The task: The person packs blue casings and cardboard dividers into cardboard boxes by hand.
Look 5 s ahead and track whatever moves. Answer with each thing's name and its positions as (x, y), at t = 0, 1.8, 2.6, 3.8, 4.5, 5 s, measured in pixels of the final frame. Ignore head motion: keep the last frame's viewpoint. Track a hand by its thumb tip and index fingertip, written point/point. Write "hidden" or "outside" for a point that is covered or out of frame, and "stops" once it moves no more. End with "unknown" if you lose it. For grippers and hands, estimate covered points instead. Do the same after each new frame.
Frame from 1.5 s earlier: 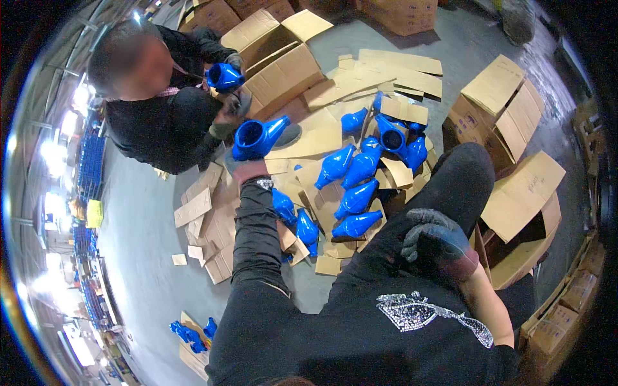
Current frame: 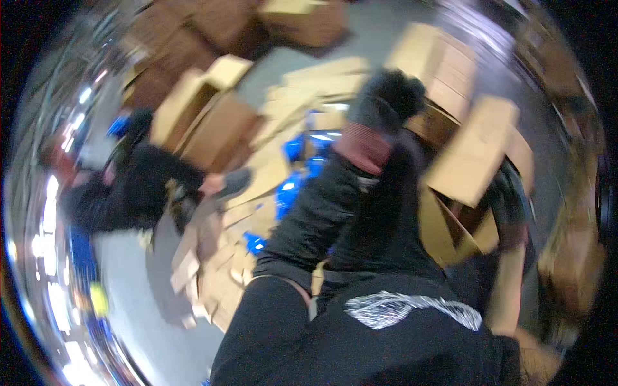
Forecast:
blue casing: hidden (488, 219) (475, 219) (475, 224) (469, 218) (470, 205)
left hand: (364, 86)/(386, 78) (477, 238)/(492, 195) (476, 243)/(476, 196) (465, 187)/(476, 206) (456, 194)/(470, 207) (465, 238)/(465, 211)
right hand: (507, 183)/(499, 167) (512, 229)/(498, 211) (486, 235)/(481, 221) (491, 239)/(492, 227) (490, 222)/(482, 218) (477, 221)/(474, 214)

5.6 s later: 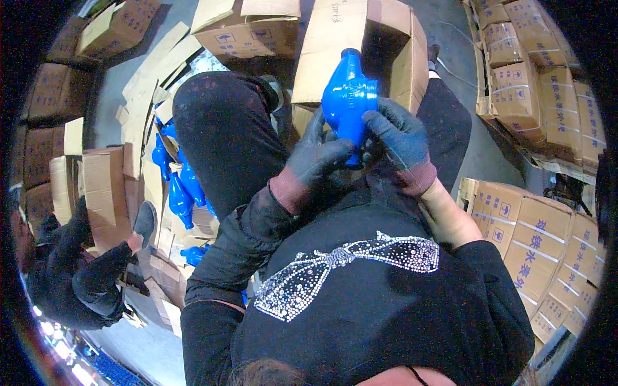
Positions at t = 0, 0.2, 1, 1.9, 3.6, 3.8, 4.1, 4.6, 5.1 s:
blue casing: (350, 102) (344, 102) (357, 110) (465, 178) hidden hidden hidden hidden hidden
open cardboard box with handwriting on its flap: (365, 58) (365, 58) (365, 58) (365, 58) (365, 58) (365, 58) (365, 58) (333, 44) (343, 62)
left hand: (354, 144)/(345, 107) (349, 151)/(340, 109) (359, 163)/(350, 117) (355, 132)/(354, 119) (369, 121)/(367, 117) (364, 111)/(360, 95) (351, 96)/(348, 75) (271, 54)/(265, 50) (306, 65)/(304, 54)
right hand: (369, 116)/(362, 109) (361, 121)/(355, 111) (388, 114)/(375, 109) (478, 182)/(476, 179) (382, 268)/(377, 265) (431, 203)/(428, 198) (421, 64)/(420, 53) (351, 63)/(355, 59) (375, 58)/(368, 54)

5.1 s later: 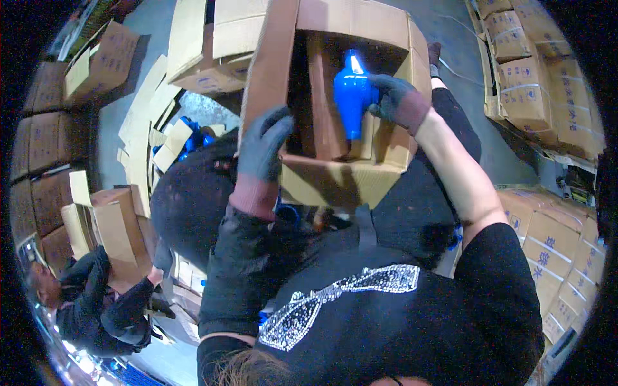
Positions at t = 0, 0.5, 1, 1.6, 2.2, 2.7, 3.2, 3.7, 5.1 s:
blue casing: (354, 92) (338, 184) (341, 186) (331, 201) (354, 178) (356, 175) (211, 236) (168, 235) hidden
open cardboard box with handwriting on its flap: (333, 101) (348, 96) (348, 96) (348, 96) (348, 96) (348, 96) (348, 96) (348, 96) (343, 98)
left hand: (287, 128)/(285, 109) (324, 149)/(354, 142) (324, 164)/(363, 163) (306, 166)/(360, 151) (321, 165)/(366, 163) (326, 162)/(368, 165) (163, 249)/(189, 207) (169, 222)/(165, 221) (276, 127)/(261, 120)
right hand: (369, 89)/(362, 82) (371, 200)/(357, 168) (357, 185)/(350, 173) (347, 226)/(336, 207) (373, 170)/(365, 162) (381, 176)/(373, 162) (385, 160)/(361, 131) (379, 87)/(374, 80) (365, 68)/(360, 57)

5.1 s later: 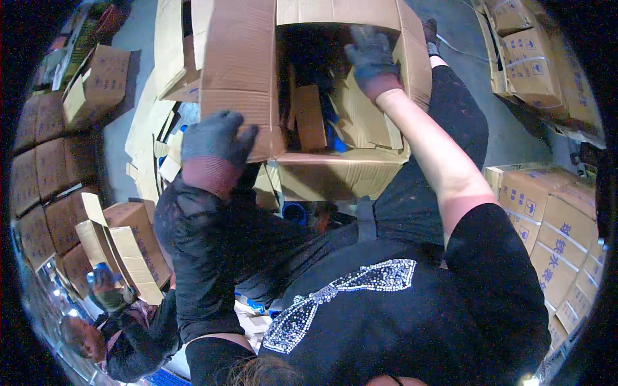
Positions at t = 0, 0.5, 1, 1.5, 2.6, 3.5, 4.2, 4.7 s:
blue casing: hidden hidden hidden hidden (343, 159) (349, 172) (353, 191) (339, 140)
blue casing: hidden hidden hidden hidden (368, 103) (397, 101) (399, 136) (373, 203)
cardboard divider: hidden hidden hidden hidden (368, 136) (376, 122) (371, 146) (346, 158)
open cardboard box with handwriting on its flap: (323, 92) (303, 100) (307, 99) (303, 101) (334, 74) stops
left hand: (257, 133)/(242, 127) (257, 130)/(241, 119) (265, 131)/(250, 121) (270, 134)/(255, 127) (314, 132)/(310, 116) (348, 146)/(352, 131) (352, 144)/(363, 136) (339, 142)/(366, 132)
right hand: (352, 54)/(345, 43) (317, 82)/(319, 81) (324, 85)/(327, 85) (327, 95)/(330, 90) (370, 111)/(341, 115) (357, 193)/(353, 149) (376, 177)/(357, 153) (393, 166)/(354, 162)

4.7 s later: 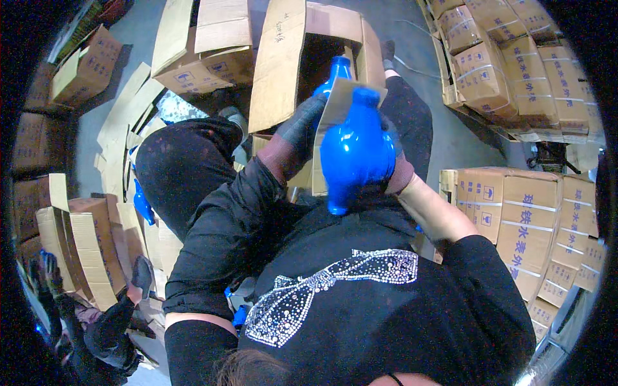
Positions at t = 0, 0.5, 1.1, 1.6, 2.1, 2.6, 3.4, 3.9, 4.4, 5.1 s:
blue casing: (335, 82) (327, 89) (313, 97) (312, 92) (251, 114) (90, 296) (160, 270) (141, 284) stops
blue casing: (355, 152) (345, 169) (330, 175) hidden hidden hidden hidden hidden (247, 159) (194, 196)
cardboard divider: (333, 111) (337, 129) (317, 141) hidden hidden hidden hidden hidden (203, 167) (189, 146)
left hand: (329, 98)/(348, 98) (313, 92)/(335, 92) (281, 89)/(316, 87) (314, 119)/(297, 93) (296, 147)/(267, 112) (129, 284)/(135, 231) (173, 260)/(178, 261) (164, 253)/(167, 242) (241, 229)/(212, 189) (245, 245)/(215, 205)
right hand: (371, 117)/(340, 115) (360, 122)/(340, 124) (329, 152)/(334, 135) unknown

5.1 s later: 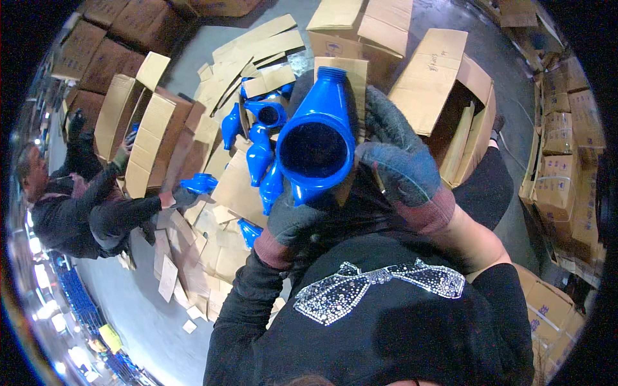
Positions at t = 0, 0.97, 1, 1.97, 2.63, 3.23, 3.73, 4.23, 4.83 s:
blue casing: (317, 140) (247, 168) (245, 169) (230, 186) hidden hidden hidden hidden hidden
cardboard divider: (350, 96) (300, 134) (297, 135) hidden hidden hidden hidden hidden hidden
blue casing: hidden hidden hidden hidden hidden (458, 139) (418, 159) (404, 160) (405, 163)
open cardboard box with handwriting on its flap: (444, 106) (444, 106) (444, 106) (444, 106) (447, 123) (444, 111) stops
left hand: (340, 205)/(329, 158) (253, 201)/(271, 209) (252, 200)/(270, 207) (234, 198)/(225, 197) (422, 147)/(422, 143) (425, 127)/(434, 136) (402, 122)/(428, 137) (392, 143)/(420, 146) (393, 149)/(418, 157)
right hand: (361, 150)/(361, 93) (326, 145)/(317, 99) (325, 143)/(318, 99) (466, 108)/(461, 98) (399, 135)/(393, 130) (482, 146)/(476, 137) (434, 139)/(424, 138) (413, 141)/(411, 138) (411, 146)/(399, 136)

